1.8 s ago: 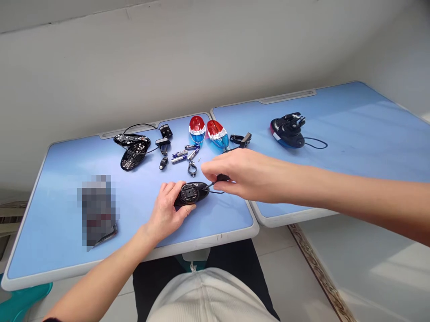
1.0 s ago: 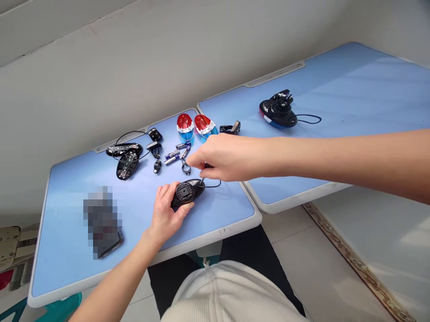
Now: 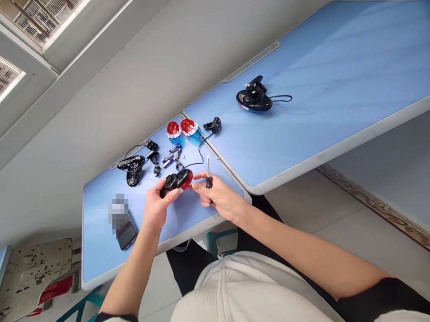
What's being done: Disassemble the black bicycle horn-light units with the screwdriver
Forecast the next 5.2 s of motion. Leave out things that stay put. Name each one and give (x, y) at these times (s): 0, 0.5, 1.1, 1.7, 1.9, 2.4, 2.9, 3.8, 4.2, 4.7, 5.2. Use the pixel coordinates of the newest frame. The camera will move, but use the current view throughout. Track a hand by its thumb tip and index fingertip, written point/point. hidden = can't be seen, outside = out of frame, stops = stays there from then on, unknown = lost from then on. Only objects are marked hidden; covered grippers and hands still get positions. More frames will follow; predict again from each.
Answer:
black-handled screwdriver: (208, 176) (202, 173) (202, 171) (206, 164) (200, 163) (199, 164) (198, 166) (197, 165) (199, 174) (199, 174) (198, 167)
black oval horn-light body: (176, 182) (177, 180) (170, 178) (166, 175) (169, 176) (172, 176) (173, 176) (172, 182) stops
left hand: (181, 190)/(178, 181) (180, 188)/(181, 184) (173, 186)/(172, 178) (167, 183)/(167, 179) (170, 184)/(169, 178) (173, 186)/(170, 174) (172, 186)/(172, 179) (179, 192)/(173, 175) (178, 192)/(169, 177) (178, 191)/(168, 175) (176, 189)/(168, 175)
right hand: (189, 189)/(198, 182) (183, 195)/(191, 180) (188, 186)/(190, 174) (191, 171)/(191, 171) (186, 172)/(185, 173) (188, 171)/(189, 175) (187, 172)/(185, 173) (182, 176)/(188, 175) (181, 179)/(189, 176) (181, 179)/(186, 175) (180, 178)/(184, 173)

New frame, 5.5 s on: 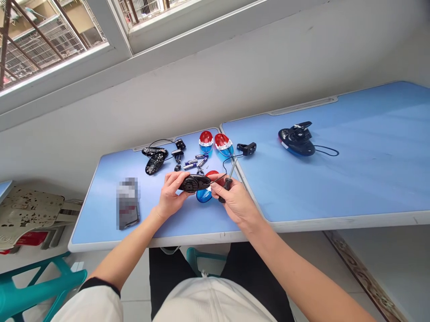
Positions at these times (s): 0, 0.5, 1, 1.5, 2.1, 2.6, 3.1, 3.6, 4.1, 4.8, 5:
black-handled screwdriver: (229, 182) (230, 179) (233, 177) (232, 175) (237, 172) (240, 172) (243, 176) (244, 179) (241, 178) (235, 178) (234, 178)
black oval horn-light body: (194, 183) (195, 182) (195, 180) (196, 179) (197, 177) (197, 175) (199, 177) (198, 179) (201, 184) stops
left hand: (193, 189)/(191, 174) (198, 192)/(194, 175) (198, 189)/(194, 173) (197, 191)/(195, 175) (198, 187)/(197, 178) (199, 188)/(197, 175) (199, 189)/(197, 175) (200, 191)/(197, 172) (202, 195)/(199, 175) (206, 185)/(208, 186) (206, 185)/(205, 189)
right hand: (209, 184)/(210, 180) (209, 181)/(213, 181) (210, 179)/(216, 180) (211, 176)/(214, 175) (215, 174)/(220, 174) (220, 174)/(222, 174) (224, 176)/(224, 176) (223, 177)/(225, 177) (219, 180)/(225, 181) (212, 182)/(222, 184) (211, 183)/(221, 185)

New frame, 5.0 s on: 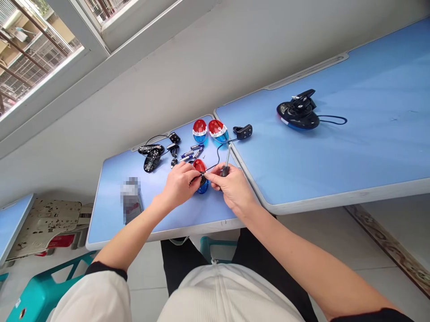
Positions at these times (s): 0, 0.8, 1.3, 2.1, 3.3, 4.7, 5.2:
black-handled screwdriver: (226, 165) (209, 179) (209, 151) (213, 155) (203, 163) (203, 161) (196, 171)
black oval horn-light body: (196, 178) (191, 181) (193, 186) (187, 194) (189, 177) (191, 176) (186, 178)
red and blue light cover: (201, 177) (201, 177) (201, 177) (204, 167) (215, 132) stops
left hand: (199, 176)/(200, 180) (200, 179)/(201, 179) (192, 198)/(187, 180) (182, 205)/(185, 187) (180, 187)/(180, 176) (179, 182)/(177, 185) (178, 180)/(175, 186)
right hand: (204, 173)/(214, 174) (206, 179)/(205, 183) (208, 155)/(208, 157) (213, 160)/(216, 161) (189, 174)/(193, 168) (191, 175)/(196, 166) (187, 174)/(188, 174)

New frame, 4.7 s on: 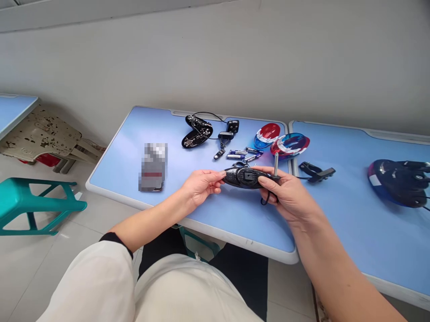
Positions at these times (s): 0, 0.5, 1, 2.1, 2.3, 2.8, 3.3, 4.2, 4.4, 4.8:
black-handled screwdriver: (275, 170) (264, 176) (224, 174) (226, 160) (240, 141) (253, 143) (297, 189) (254, 184) (248, 182) (236, 189)
black oval horn-light body: (247, 177) (243, 177) (228, 179) (241, 188) (242, 189) (243, 192) (242, 181) (239, 186) (237, 186) (245, 183)
left hand: (227, 175)/(224, 178) (230, 173)/(222, 177) (228, 176)/(223, 178) (228, 172)/(218, 178) (228, 177)/(222, 178) (237, 204)/(249, 185) (250, 166)/(253, 184) (252, 165)/(247, 186) (251, 171)/(243, 186) (252, 171)/(238, 180)
right hand: (255, 177)/(250, 168) (250, 173)/(247, 174) (231, 177)/(227, 177) (234, 169)/(230, 170) (247, 150)/(243, 149) (250, 150)/(249, 144) (275, 187)/(268, 186) (244, 187)/(246, 190) (244, 190)/(241, 189) (245, 194)/(236, 191)

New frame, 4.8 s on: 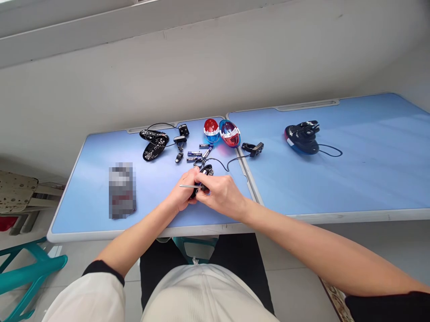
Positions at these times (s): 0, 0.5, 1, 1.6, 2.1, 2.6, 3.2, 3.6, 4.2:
black-handled screwdriver: (196, 187) (209, 189) (194, 139) (233, 158) (220, 177) (222, 180) (227, 177) (226, 178) (225, 187)
left hand: (203, 167)/(197, 178) (199, 166)/(200, 180) (190, 164)/(202, 177) (191, 160)/(205, 171) (193, 161)/(204, 173) (200, 166)/(204, 172) (203, 166)/(206, 175) (201, 167)/(204, 177) (203, 170)/(207, 176)
right hand: (204, 189)/(197, 189) (209, 192)/(207, 196) (200, 145)/(196, 143) (216, 155)/(222, 160) (208, 170)/(209, 168) (214, 179)/(214, 170) (208, 176)/(212, 179) (209, 178)/(214, 182) (215, 182)/(220, 180)

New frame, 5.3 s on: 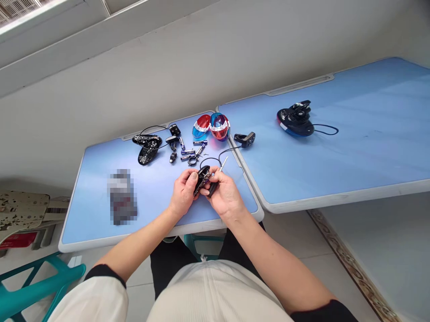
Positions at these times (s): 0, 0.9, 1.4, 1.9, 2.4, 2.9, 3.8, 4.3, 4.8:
black-handled screwdriver: (216, 179) (233, 167) (206, 150) (226, 151) (226, 146) (152, 127) hidden hidden (240, 145)
black oval horn-light body: (202, 180) (193, 175) (164, 173) (155, 163) (162, 166) (155, 164) (151, 168) stops
black wired button switch: (245, 140) (245, 140) (245, 140) (233, 138) (220, 136) (199, 134) (172, 132) stops
black horn-light unit with clamp: (295, 120) (295, 120) (295, 120) (295, 120) (295, 120) (295, 120) (298, 116) (209, 183) (191, 176)
blue and silver AA battery: hidden (211, 173) (201, 151) (205, 150) stops
left hand: (197, 172)/(200, 175) (189, 166)/(192, 174) (170, 177)/(162, 168) (161, 169)/(151, 157) (164, 173)/(159, 158) (161, 169)/(156, 158) (206, 189)/(209, 179) (213, 198)/(202, 163) (197, 189)/(190, 172)
right hand: (210, 180)/(214, 176) (213, 162)/(217, 164) (206, 154)/(202, 153) (230, 157)/(226, 149) (224, 149)/(223, 149) (161, 133)/(157, 131) (291, 130)/(300, 115) (221, 191)/(213, 177) (230, 155)/(223, 144)

